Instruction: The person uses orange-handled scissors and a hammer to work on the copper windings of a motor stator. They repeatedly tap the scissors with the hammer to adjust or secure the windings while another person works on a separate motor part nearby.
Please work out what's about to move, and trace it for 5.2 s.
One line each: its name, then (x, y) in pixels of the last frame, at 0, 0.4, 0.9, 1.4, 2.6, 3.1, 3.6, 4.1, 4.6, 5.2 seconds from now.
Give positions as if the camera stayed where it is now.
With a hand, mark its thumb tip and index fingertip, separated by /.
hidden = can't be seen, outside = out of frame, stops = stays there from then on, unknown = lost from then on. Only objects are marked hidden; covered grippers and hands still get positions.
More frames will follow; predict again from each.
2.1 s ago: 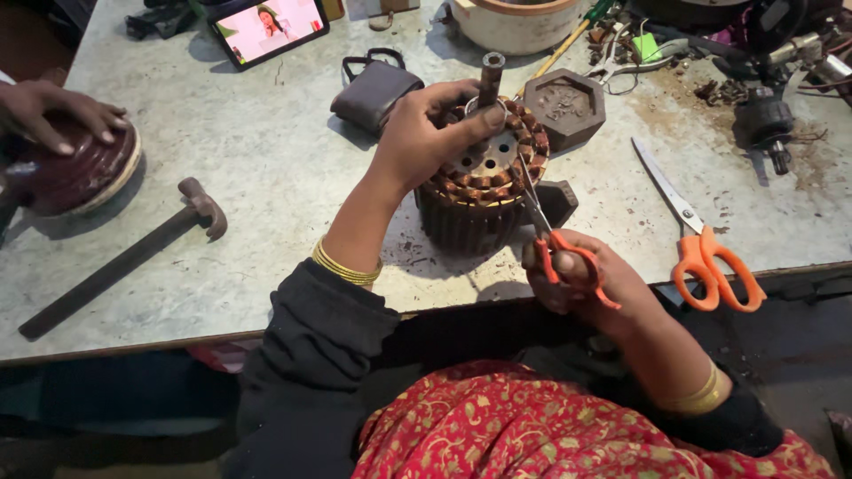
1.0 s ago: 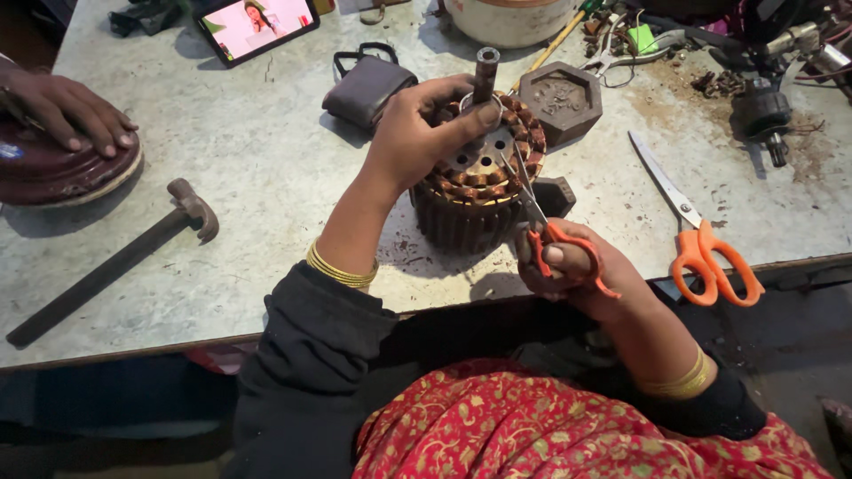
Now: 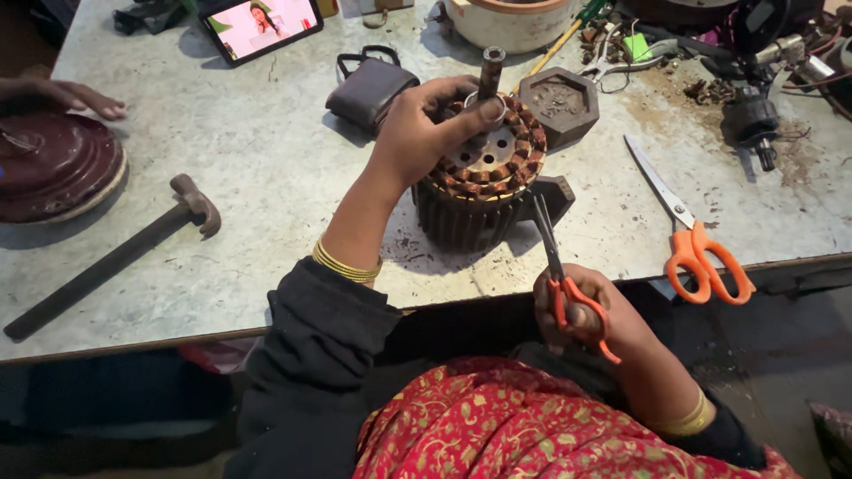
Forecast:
small orange-handled scissors: (560, 282) (542, 274) (531, 275) (523, 274) (548, 265) (534, 271) (526, 271) (540, 264) (597, 245) (591, 242)
left hand: (495, 112)/(486, 96) (494, 112)/(491, 103) (495, 114)/(491, 105) (495, 115)/(492, 108) (499, 113)/(492, 107) (497, 114)/(490, 110) (497, 116)/(482, 108) (500, 117)/(483, 100) (492, 113)/(485, 94) (408, 74)/(438, 57)
right hand: (573, 315)/(544, 306) (552, 311)/(537, 304) (518, 305)/(524, 298) (503, 299)/(515, 283) (551, 291)/(540, 292) (517, 301)/(527, 293) (502, 293)/(521, 276) (537, 304)/(532, 285) (602, 284)/(577, 256) (593, 276)/(571, 247)

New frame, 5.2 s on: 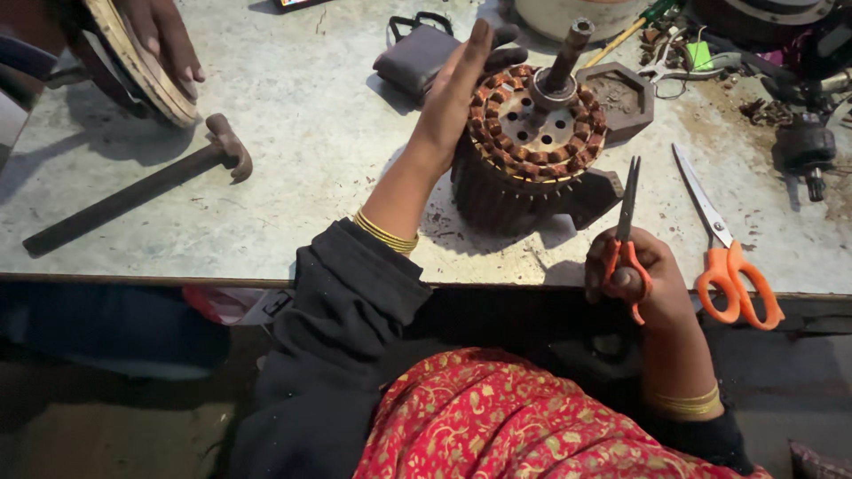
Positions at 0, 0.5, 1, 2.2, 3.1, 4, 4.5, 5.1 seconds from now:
small orange-handled scissors: (623, 243) (621, 242) (621, 241) (623, 240) (585, 267) (579, 260) stops
left hand: (472, 38)/(498, 29) (467, 41)/(529, 60) (458, 47)/(503, 49) (475, 47)/(531, 59) (477, 49)/(533, 61) (471, 47)/(533, 59) stops
right hand: (621, 278)/(599, 246) (616, 275)/(599, 248) (614, 274)/(597, 248) (615, 273)/(598, 244) (579, 309)/(571, 276) (572, 295)/(567, 262) (571, 296)/(566, 261) (568, 304)/(566, 264)

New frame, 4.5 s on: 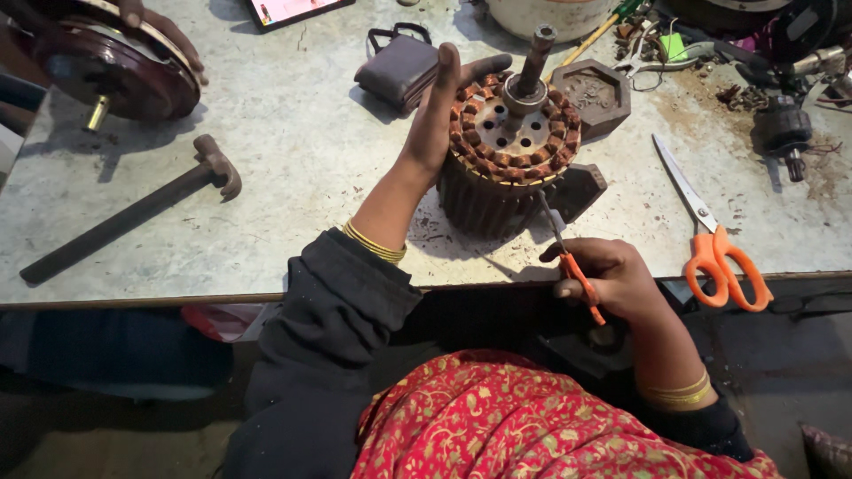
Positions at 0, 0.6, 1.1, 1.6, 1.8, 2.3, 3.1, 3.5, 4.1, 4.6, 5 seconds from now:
small orange-handled scissors: (567, 257) (567, 260) (562, 262) (564, 261) (567, 261) (570, 265) (579, 275) (587, 261) (579, 282) (577, 270) (567, 272)
left hand: (441, 56)/(505, 64) (437, 58)/(509, 64) (473, 68)/(517, 65) (527, 125)/(522, 83) (531, 123)/(520, 79) (524, 117)/(510, 74) (529, 129)/(530, 90) (534, 115)/(529, 88) (533, 119)/(528, 92) (534, 117)/(532, 89) (536, 120)/(534, 88)
right hand: (563, 291)/(556, 257) (560, 300)/(556, 260) (557, 302)/(553, 262) (559, 302)/(555, 262) (561, 299)/(557, 263) (565, 309)/(560, 268) (580, 322)/(565, 277) (586, 304)/(571, 268) (587, 327)/(562, 294) (588, 305)/(559, 291) (574, 307)/(552, 294)

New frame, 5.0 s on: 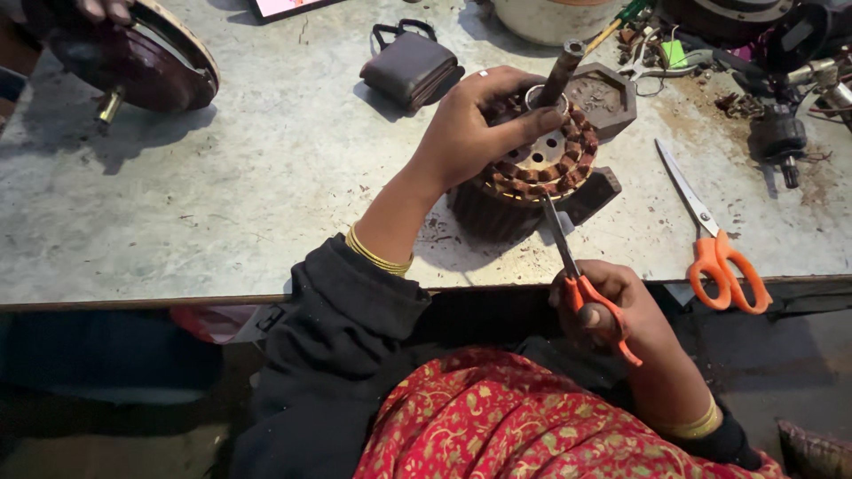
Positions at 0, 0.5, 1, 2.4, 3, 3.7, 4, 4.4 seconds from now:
small orange-handled scissors: (576, 279) (576, 281) (586, 291) (586, 284) (575, 276) (561, 272) (577, 264) (558, 273)
right hand: (586, 317)/(559, 300) (605, 312)/(558, 308) (590, 323)/(570, 291) (592, 316)/(569, 292) (578, 309)/(556, 295) (544, 301)/(545, 297) (589, 295)/(555, 297) (542, 293)/(546, 303)

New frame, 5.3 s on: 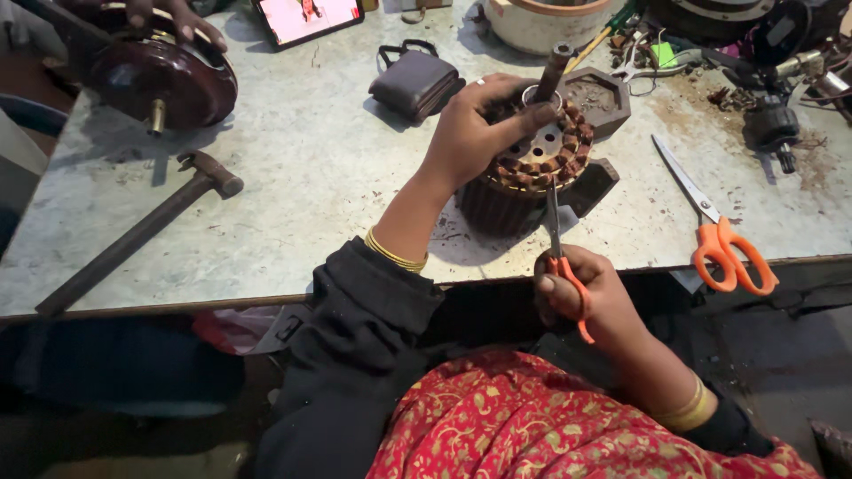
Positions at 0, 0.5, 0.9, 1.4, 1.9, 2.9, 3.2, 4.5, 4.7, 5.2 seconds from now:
small orange-handled scissors: (559, 261) (584, 252) (571, 256) (570, 260) (572, 256) (567, 246) (566, 247) (576, 233) stops
right hand: (542, 281)/(544, 286) (615, 270)/(567, 282) (586, 276)/(553, 283) (589, 282)/(552, 288) (601, 274)/(554, 289) (578, 272)/(546, 275) (564, 269)/(555, 286) (613, 247)/(555, 268) (606, 252)/(553, 268) (578, 251)/(553, 270)

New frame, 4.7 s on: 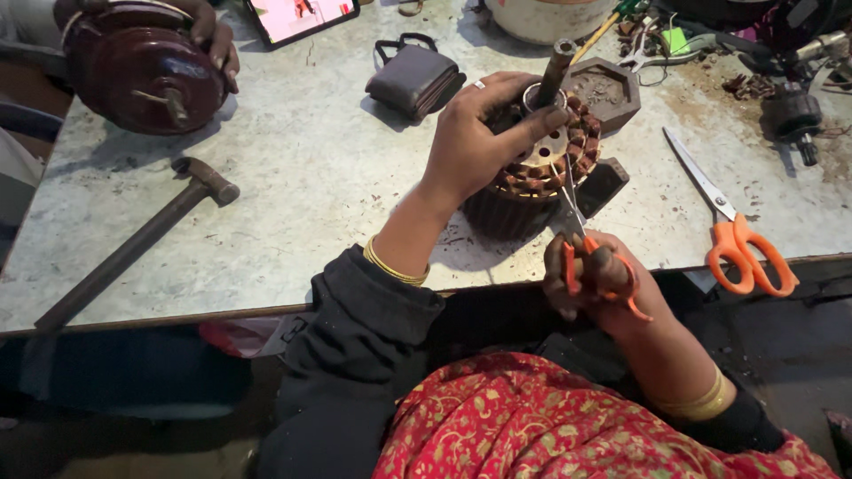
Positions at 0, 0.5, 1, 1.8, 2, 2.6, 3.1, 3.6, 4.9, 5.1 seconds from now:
left hand: (562, 123)/(546, 85) (561, 120)/(545, 85) (561, 119)/(546, 86) (560, 117)/(543, 83) (559, 117)/(543, 85) (558, 119)/(543, 87) (558, 121)/(544, 90) (555, 119)/(544, 91) (618, 319)/(665, 307) (613, 316)/(665, 308)
right hand: (612, 259)/(557, 273) (582, 257)/(557, 275) (585, 251)/(554, 274) (566, 261)/(575, 286) (556, 263)/(573, 286) (563, 264)/(584, 277) (588, 257)/(590, 283) (574, 261)/(590, 290) (585, 265)/(569, 259) (587, 263)/(568, 258)

